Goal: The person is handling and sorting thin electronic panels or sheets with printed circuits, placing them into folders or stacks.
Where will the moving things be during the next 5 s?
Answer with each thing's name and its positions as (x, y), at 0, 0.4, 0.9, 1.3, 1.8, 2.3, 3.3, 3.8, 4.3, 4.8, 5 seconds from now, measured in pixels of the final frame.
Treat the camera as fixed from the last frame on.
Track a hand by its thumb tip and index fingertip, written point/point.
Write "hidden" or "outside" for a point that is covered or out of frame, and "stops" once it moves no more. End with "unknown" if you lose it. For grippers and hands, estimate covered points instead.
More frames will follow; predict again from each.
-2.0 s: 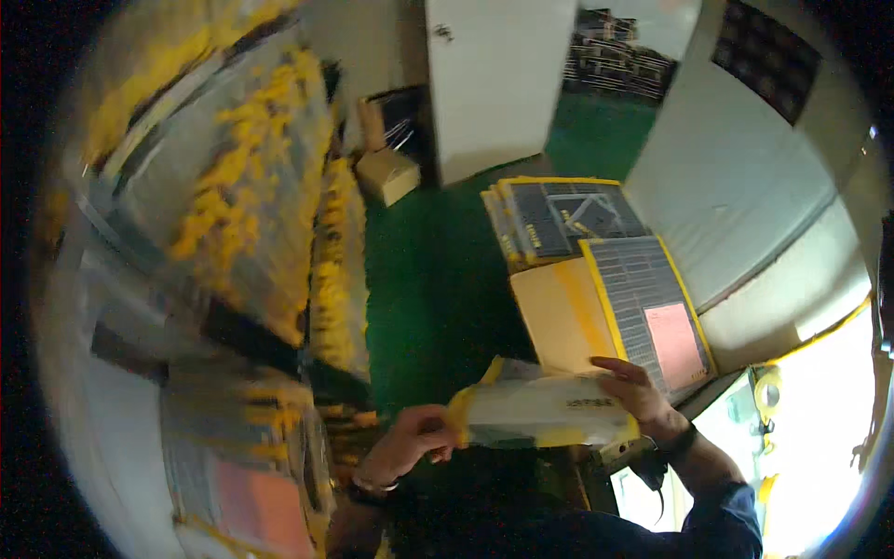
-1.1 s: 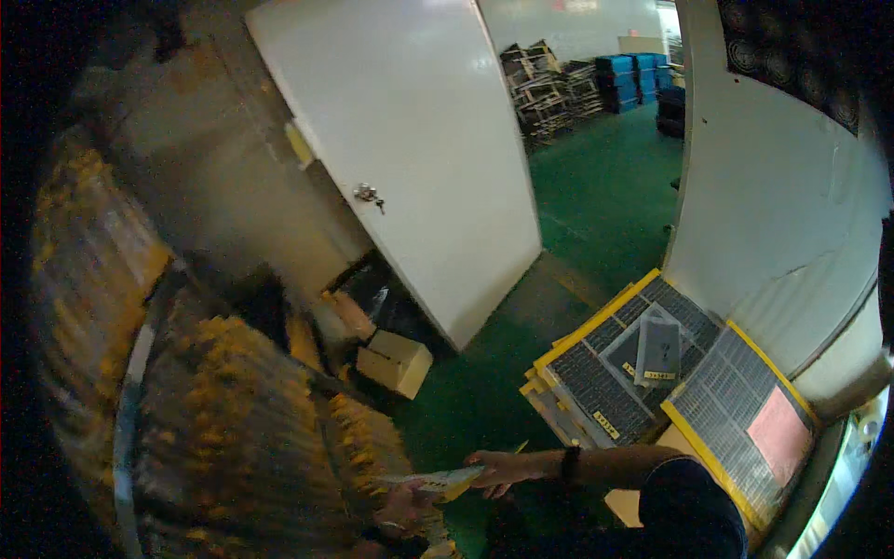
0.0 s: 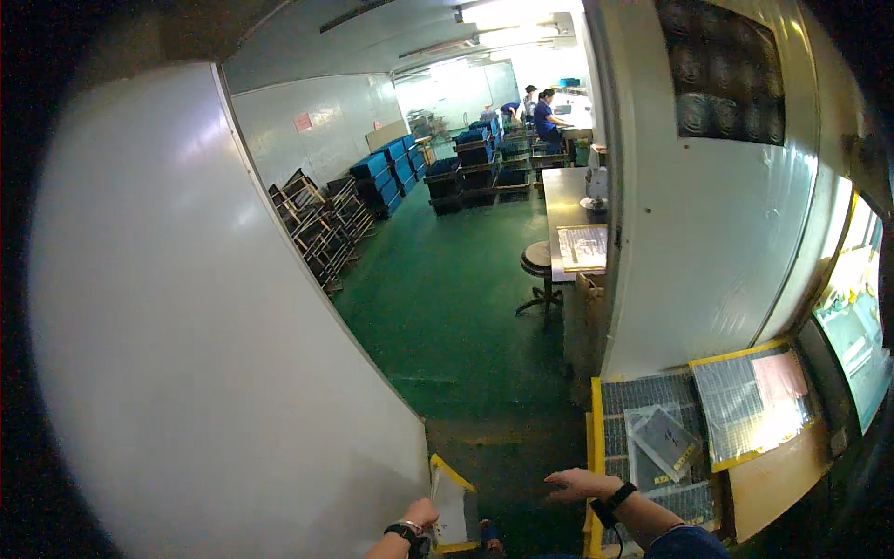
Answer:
yellow-edged sleeve with white paper: (453, 506) (453, 435) (443, 333) (431, 285) (435, 256) (451, 208) (518, 160) (551, 148) (566, 149) (607, 143) (617, 141)
left hand: (433, 513)/(429, 511) (441, 437)/(439, 437) (423, 344)/(423, 344) (414, 296)/(416, 295) (424, 265)/(425, 266) (428, 219)/(432, 219) (509, 161)/(512, 160) (546, 149)/(549, 148) (570, 151)/(572, 152) (598, 135)/(598, 136) (607, 141)/(608, 142)
right hand: (551, 501)/(545, 487) (554, 413)/(560, 403) (510, 314)/(511, 309) (493, 267)/(492, 266) (505, 220)/(508, 221) (497, 186)/(497, 184) (529, 154)/(533, 151) (555, 148)/(555, 147) (573, 147)/(574, 146) (605, 145)/(610, 146) (612, 144)/(611, 149)

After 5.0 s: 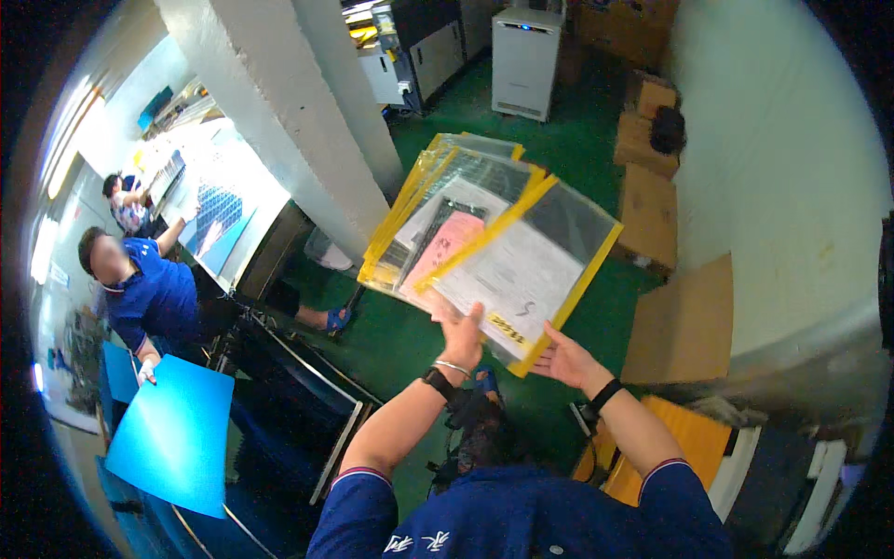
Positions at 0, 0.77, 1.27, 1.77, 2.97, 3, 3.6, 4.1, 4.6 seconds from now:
yellow-edged sleeve with white paper: (522, 273) (608, 227) (509, 149) (436, 233) (452, 203) (452, 203) hidden hidden hidden
narrow clear film sleeve with pink note: (444, 249) (447, 261) (422, 263) (298, 353) (430, 255) (430, 255) hidden hidden hidden
left hand: (478, 304)/(465, 290) (424, 287)/(396, 278) (383, 301)/(381, 303) (291, 432)/(291, 430) (374, 344)/(373, 346) (372, 359)/(371, 360) (598, 529)/(603, 528) (595, 546)/(603, 541) outside
right hand: (548, 325)/(530, 331) (646, 212)/(643, 216) (565, 160)/(558, 169) (449, 290)/(442, 297) (543, 212)/(543, 207) (526, 209)/(525, 204) (419, 387)/(417, 387) (366, 524)/(365, 519) (377, 558)/(379, 553)

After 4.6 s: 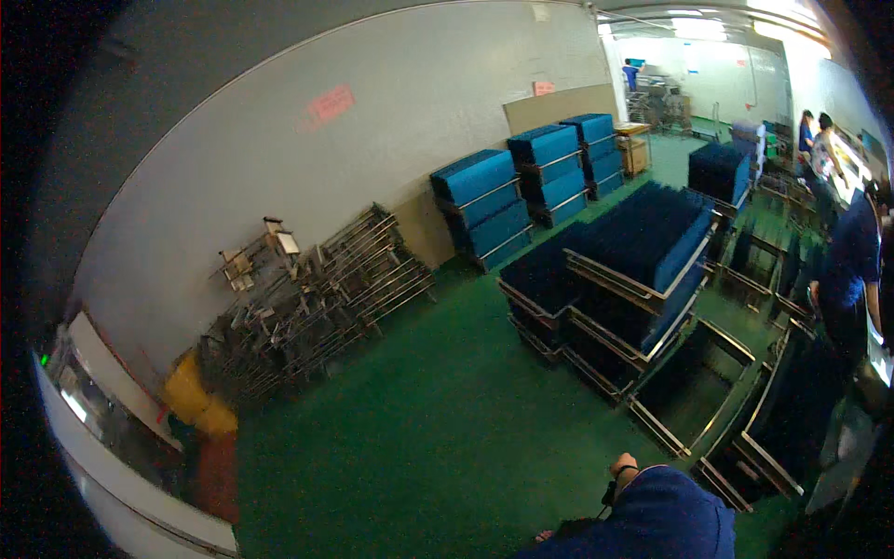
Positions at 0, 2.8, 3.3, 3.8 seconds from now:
left hand: (389, 498)/(383, 502) outside unknown
right hand: (620, 462)/(623, 464) (215, 533)/(217, 533) (201, 553)/(201, 549) outside

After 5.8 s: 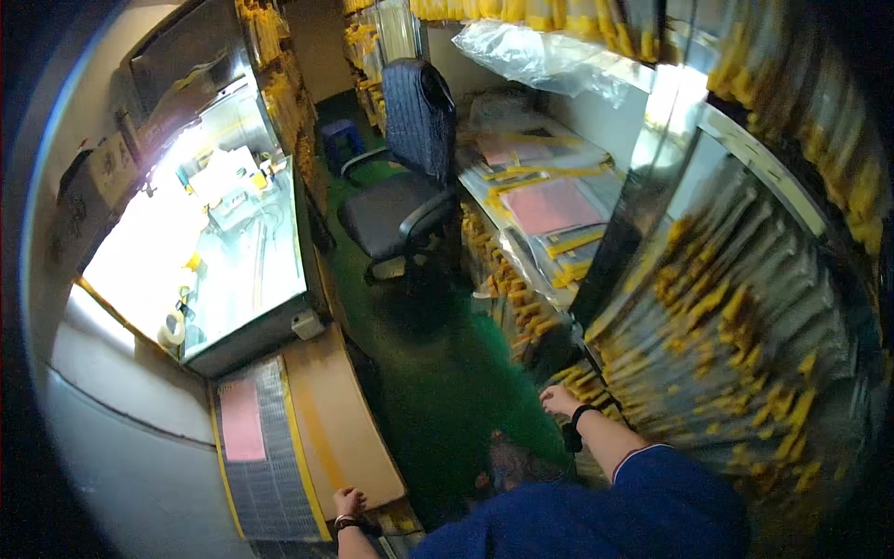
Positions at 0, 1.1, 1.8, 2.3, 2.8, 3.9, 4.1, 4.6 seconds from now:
translucent yellow-edged sleeve with number label: (538, 151) (538, 151) (538, 151) (538, 151) (538, 151) (521, 148) (522, 141) (483, 123)
left hand: (356, 490)/(358, 490) (334, 453)/(334, 453) (293, 418)/(296, 420) (294, 422)/(289, 420) (287, 442)/(283, 437) (291, 432)/(296, 435) (296, 422)/(300, 424) (281, 448)/(281, 450)
right hand: (543, 401)/(540, 397) (486, 306)/(487, 309) (456, 266)/(456, 265) (450, 264)/(450, 265) (489, 193)/(488, 194) (516, 178)/(517, 185) (526, 164)/(527, 169) (549, 135)/(550, 137)

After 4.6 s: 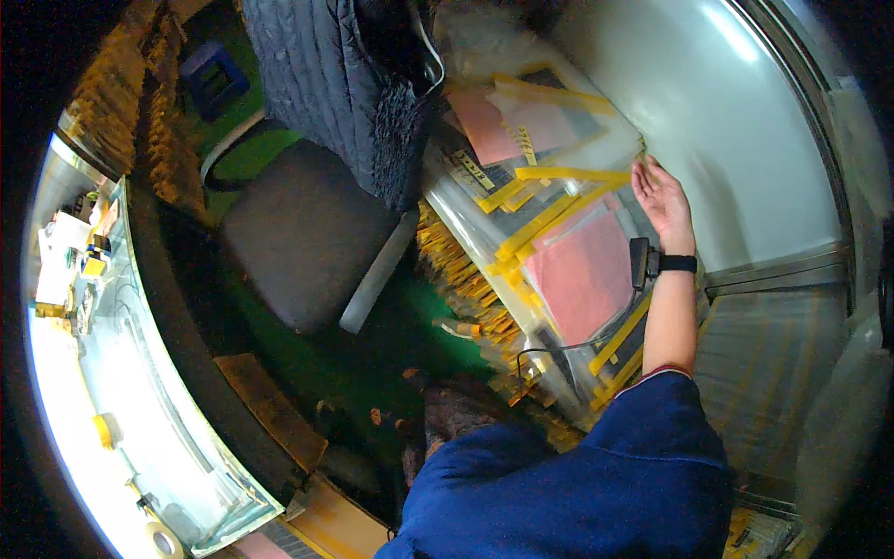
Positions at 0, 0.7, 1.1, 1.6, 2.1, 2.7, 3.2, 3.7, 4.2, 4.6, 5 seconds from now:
right hand: (650, 165)/(642, 158) (213, 238)/(205, 234) unknown

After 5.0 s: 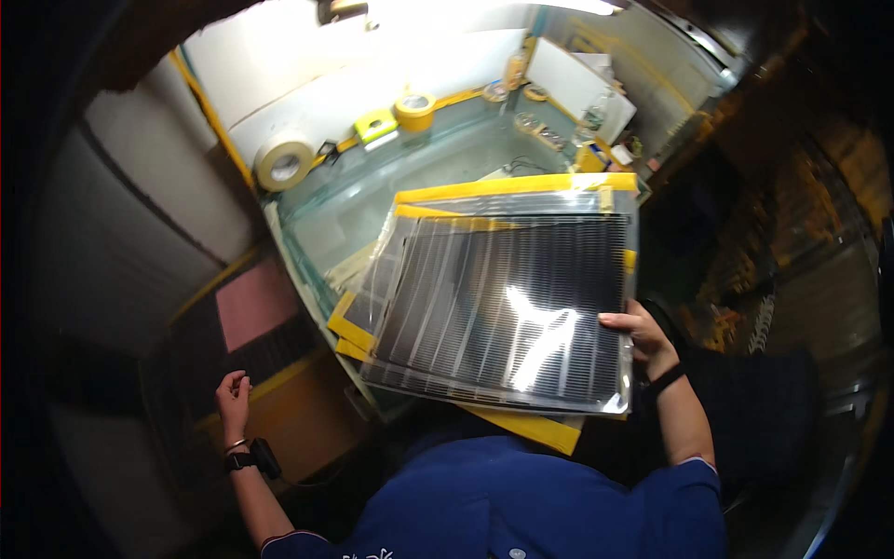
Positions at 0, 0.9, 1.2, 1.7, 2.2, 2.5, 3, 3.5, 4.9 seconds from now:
stack of black circuit films and yellow-edged sleeves: (496, 307) (440, 260) (390, 446) stops
wide clear sleeve with pink sheet: hidden hidden hidden outside outside outside outside outside (656, 553)
left hand: (244, 380)/(243, 377) (344, 396)/(308, 370) (373, 396)/(328, 379) (411, 449)/(381, 455) outside outside outside outside outside
right hand: (606, 320)/(595, 299) (564, 198)/(571, 185) (576, 190)/(578, 186) (534, 175)/(532, 163) (343, 232)/(325, 240) (328, 300)/(313, 309) (328, 305)/(312, 313) (333, 299)/(320, 311) (348, 298)/(334, 312)

